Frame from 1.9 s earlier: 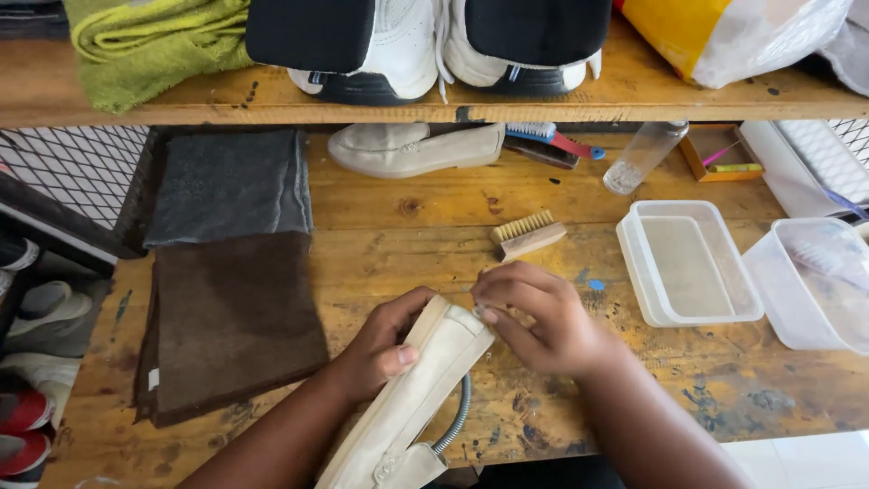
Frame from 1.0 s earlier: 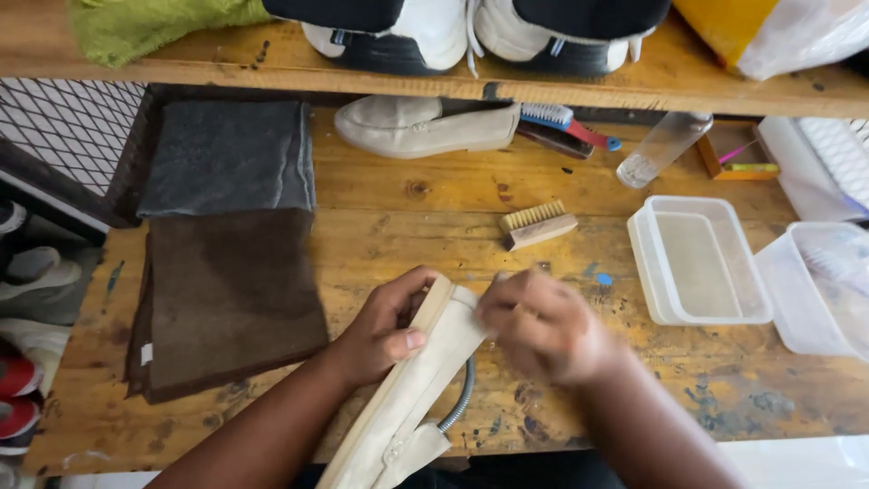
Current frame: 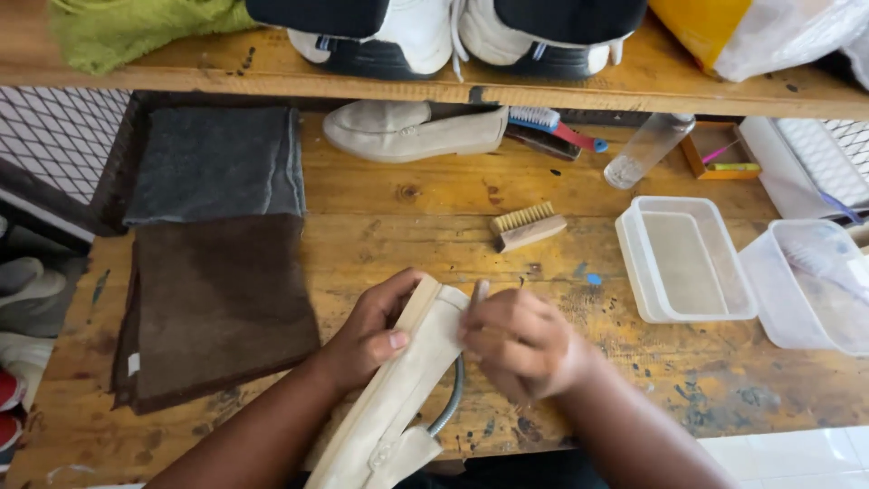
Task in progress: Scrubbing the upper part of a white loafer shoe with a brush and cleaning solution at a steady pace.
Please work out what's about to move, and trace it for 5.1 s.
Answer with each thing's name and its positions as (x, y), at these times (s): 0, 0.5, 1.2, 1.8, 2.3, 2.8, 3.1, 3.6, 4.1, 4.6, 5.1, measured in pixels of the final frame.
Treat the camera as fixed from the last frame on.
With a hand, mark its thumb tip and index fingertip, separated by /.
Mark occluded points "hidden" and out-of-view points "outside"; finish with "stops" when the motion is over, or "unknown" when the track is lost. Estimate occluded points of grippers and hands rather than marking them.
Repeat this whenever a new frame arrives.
small toothbrush with a clear head: (477, 300) (502, 272) (491, 286) (476, 289) (482, 294) (482, 310) (484, 303) (481, 297) (489, 290) (497, 283) (505, 276)
right hand: (483, 353)/(462, 351) (505, 318)/(485, 314) (498, 300)/(488, 298) (486, 308)/(474, 303) (489, 293)/(476, 292) (491, 315)/(477, 308) (498, 312)/(485, 304) (488, 300)/(479, 298) (497, 316)/(486, 308) (491, 320)/(480, 311) (509, 279)/(502, 270)

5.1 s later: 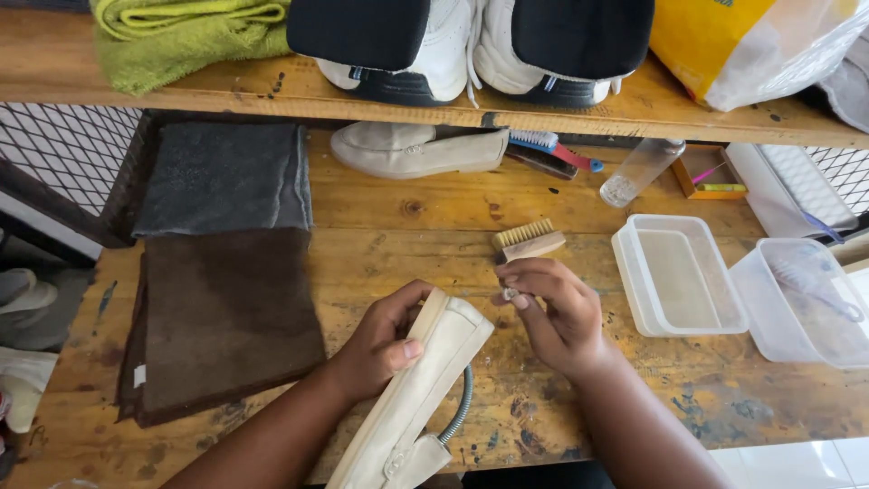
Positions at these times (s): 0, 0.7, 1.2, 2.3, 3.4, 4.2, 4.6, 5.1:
small toothbrush with a clear head: (509, 291) (516, 296) (505, 318) (506, 332) (509, 314) (514, 326) (509, 334) (494, 347)
left hand: (424, 346)/(451, 306) (422, 348)/(455, 308) (429, 352)/(457, 312) (431, 351)/(458, 312) (434, 355)/(459, 311) (428, 350)/(456, 312) (428, 351)/(456, 314) (441, 353)/(460, 312)
right hand: (514, 294)/(506, 285) (534, 282)/(508, 286) (493, 317)/(491, 327) (531, 305)/(514, 327) (526, 285)/(516, 305) (525, 298)/(512, 316) (537, 303)/(508, 327) (506, 320)/(492, 336)

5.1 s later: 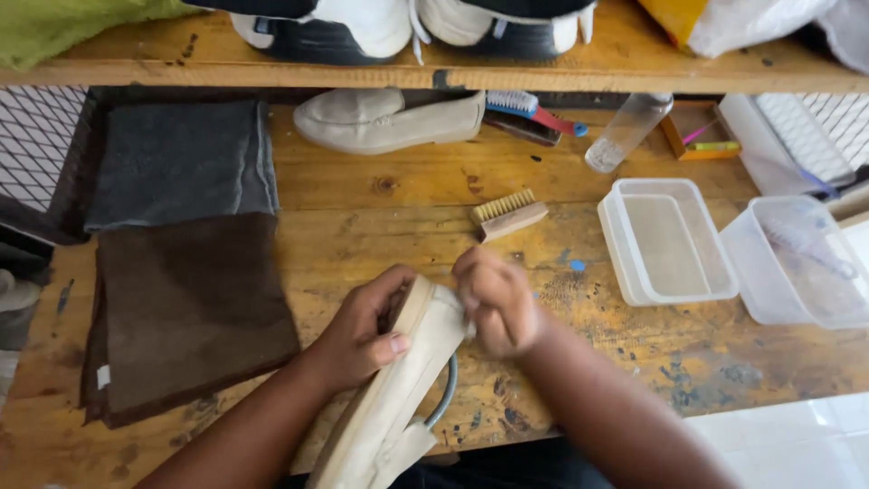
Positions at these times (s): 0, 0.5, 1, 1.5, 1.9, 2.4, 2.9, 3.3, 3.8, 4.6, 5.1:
small toothbrush with a clear head: (470, 325) (481, 292) (473, 286) (467, 302) (463, 310) (465, 293) (466, 290) (464, 291) (473, 283) (470, 286) (472, 311)
left hand: (410, 336)/(432, 291) (401, 335)/(431, 292) (409, 340)/(438, 293) (405, 333)/(437, 308) (407, 335)/(438, 304) (426, 344)/(439, 317) (422, 342)/(438, 320) (421, 345)/(441, 321) (416, 346)/(433, 326) (416, 347)/(438, 324) (418, 352)/(440, 330)
right hand: (481, 296)/(469, 313) (493, 258)/(481, 279) (482, 258)/(467, 276) (461, 274)/(467, 295) (459, 278)/(461, 303) (455, 266)/(461, 284) (457, 260)/(463, 277) (455, 258)/(459, 278) (457, 284)/(468, 294) (481, 267)/(485, 287) (480, 282)/(477, 312)

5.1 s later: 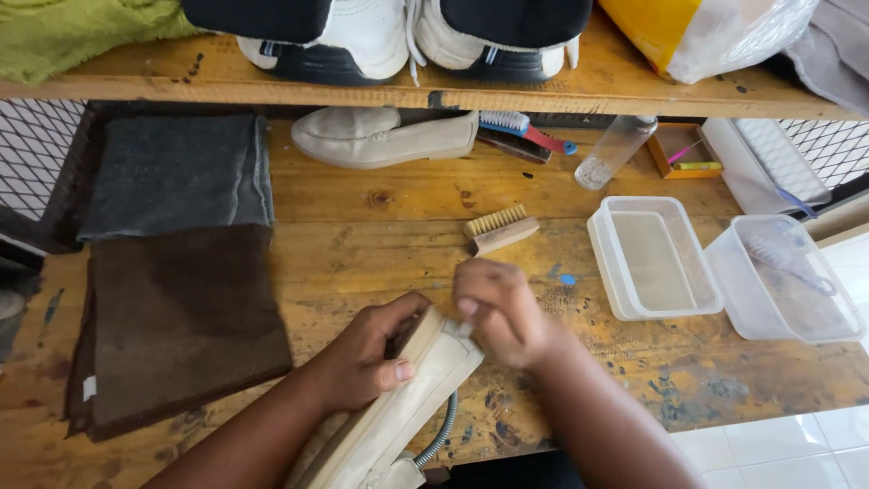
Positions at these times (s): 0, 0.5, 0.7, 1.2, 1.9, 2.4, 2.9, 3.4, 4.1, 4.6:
off-white loafer with a shoe tree inside: (391, 410) (390, 413) (391, 412) (390, 413) (390, 414) (388, 415) (389, 415) (390, 416) (390, 413) (371, 394)
small toothbrush with a clear head: (467, 323) (460, 321) (468, 313) (456, 325) (455, 323) (460, 318) (463, 314) (466, 322) (462, 307) (477, 279)
left hand: (414, 363)/(435, 343) (421, 366)/(440, 336) (418, 365)/(439, 339) (421, 366)/(441, 334) (416, 365)/(446, 334) (419, 368)/(438, 343) (414, 365)/(436, 342) (419, 366)/(435, 342) (416, 364)/(438, 342) (384, 336)/(420, 282)
right hand: (475, 295)/(472, 325) (471, 298)/(462, 319) (471, 283)/(475, 308) (459, 298)/(457, 320) (465, 293)/(459, 323) (467, 294)/(468, 304) (476, 293)/(474, 302) (473, 291)/(467, 320) (475, 290)/(471, 295) (485, 271)/(466, 268)

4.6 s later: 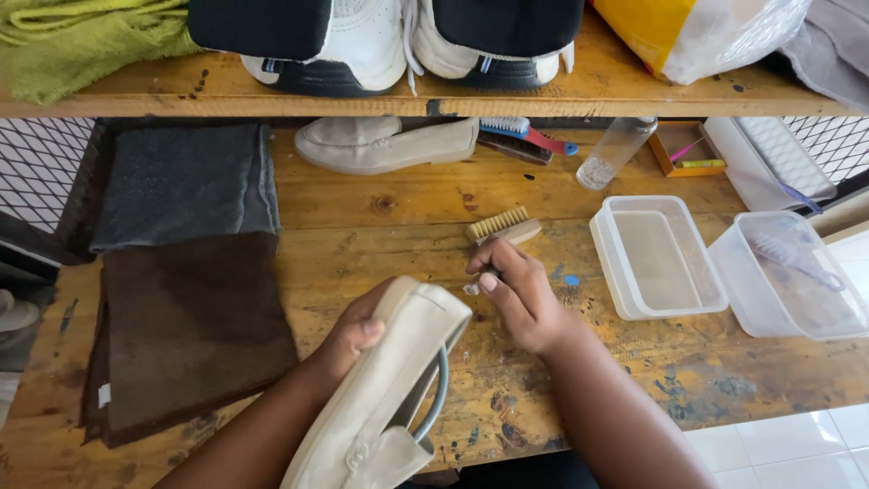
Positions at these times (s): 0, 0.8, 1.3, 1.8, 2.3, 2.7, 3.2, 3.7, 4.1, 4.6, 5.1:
off-white loafer with a shoe tree inside: (377, 397) (372, 387) (358, 395) (365, 381) (325, 334) (307, 369) (369, 381) (445, 337) (463, 306) (464, 316) (467, 324)
small toothbrush with a clear head: (479, 281) (474, 271) (478, 273) (470, 266) (481, 258) (469, 258) (455, 248) (521, 209) (552, 198) (546, 198) (533, 199)
left hand: (389, 339)/(424, 285) (383, 299)/(410, 305) (388, 288)/(431, 324) (359, 271)/(423, 299) (204, 264)/(331, 233) (157, 447)/(280, 305) (285, 428)/(294, 403) (348, 435)/(414, 309) (387, 344)/(432, 292) (405, 366)/(438, 345) (440, 360)/(441, 357)
right hand: (488, 273)/(468, 270) (484, 258)/(468, 263) (483, 272)/(467, 261) (471, 270)/(468, 267) (475, 261)/(472, 246) (465, 266)/(466, 257) (459, 258)/(454, 278) (516, 210)/(513, 236) (552, 201)/(544, 221) (545, 208)/(539, 219) (530, 210)/(527, 218)

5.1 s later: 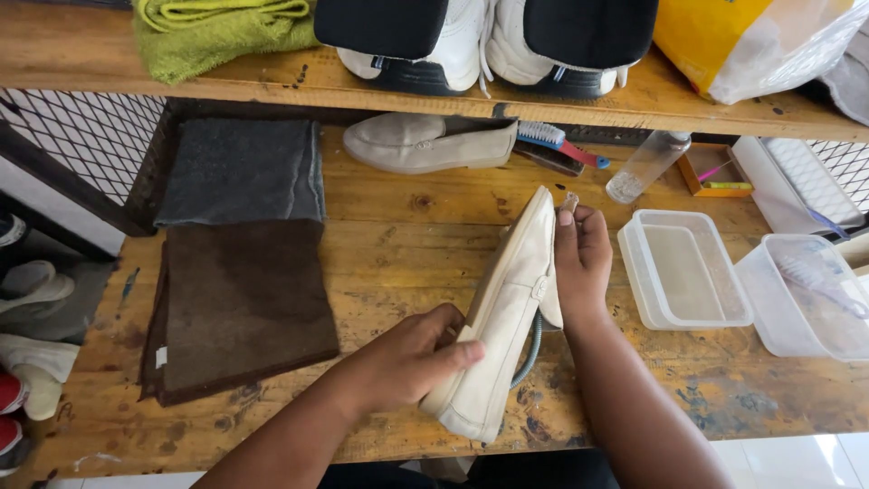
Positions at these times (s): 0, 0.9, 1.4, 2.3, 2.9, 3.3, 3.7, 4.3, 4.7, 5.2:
off-white loafer with a shoe tree inside: (501, 319) (442, 246) (441, 252) (450, 258) (450, 263) (446, 260) (451, 264) (452, 257) stops
small toothbrush with a clear head: (569, 206) (461, 327) (469, 297) (433, 361) (459, 330) (474, 311) (474, 307) (474, 297) (475, 293) hidden
left hand: (481, 348)/(476, 348) (429, 260)/(429, 280) (435, 262)/(439, 285) (443, 277)/(438, 293) (440, 276)/(440, 295) (438, 272)/(438, 292) (443, 279)/(437, 299) (441, 274)/(441, 287) (439, 271)/(440, 283) (441, 275)/(430, 292)
right hand: (566, 216)/(560, 224) (457, 338)/(435, 347) (461, 333)/(440, 335) (447, 357)/(430, 356) (463, 341)/(452, 343) (464, 332)/(449, 341) (465, 342)/(449, 345) (452, 334)/(443, 322) (462, 327)/(443, 312) (427, 367)/(409, 385)

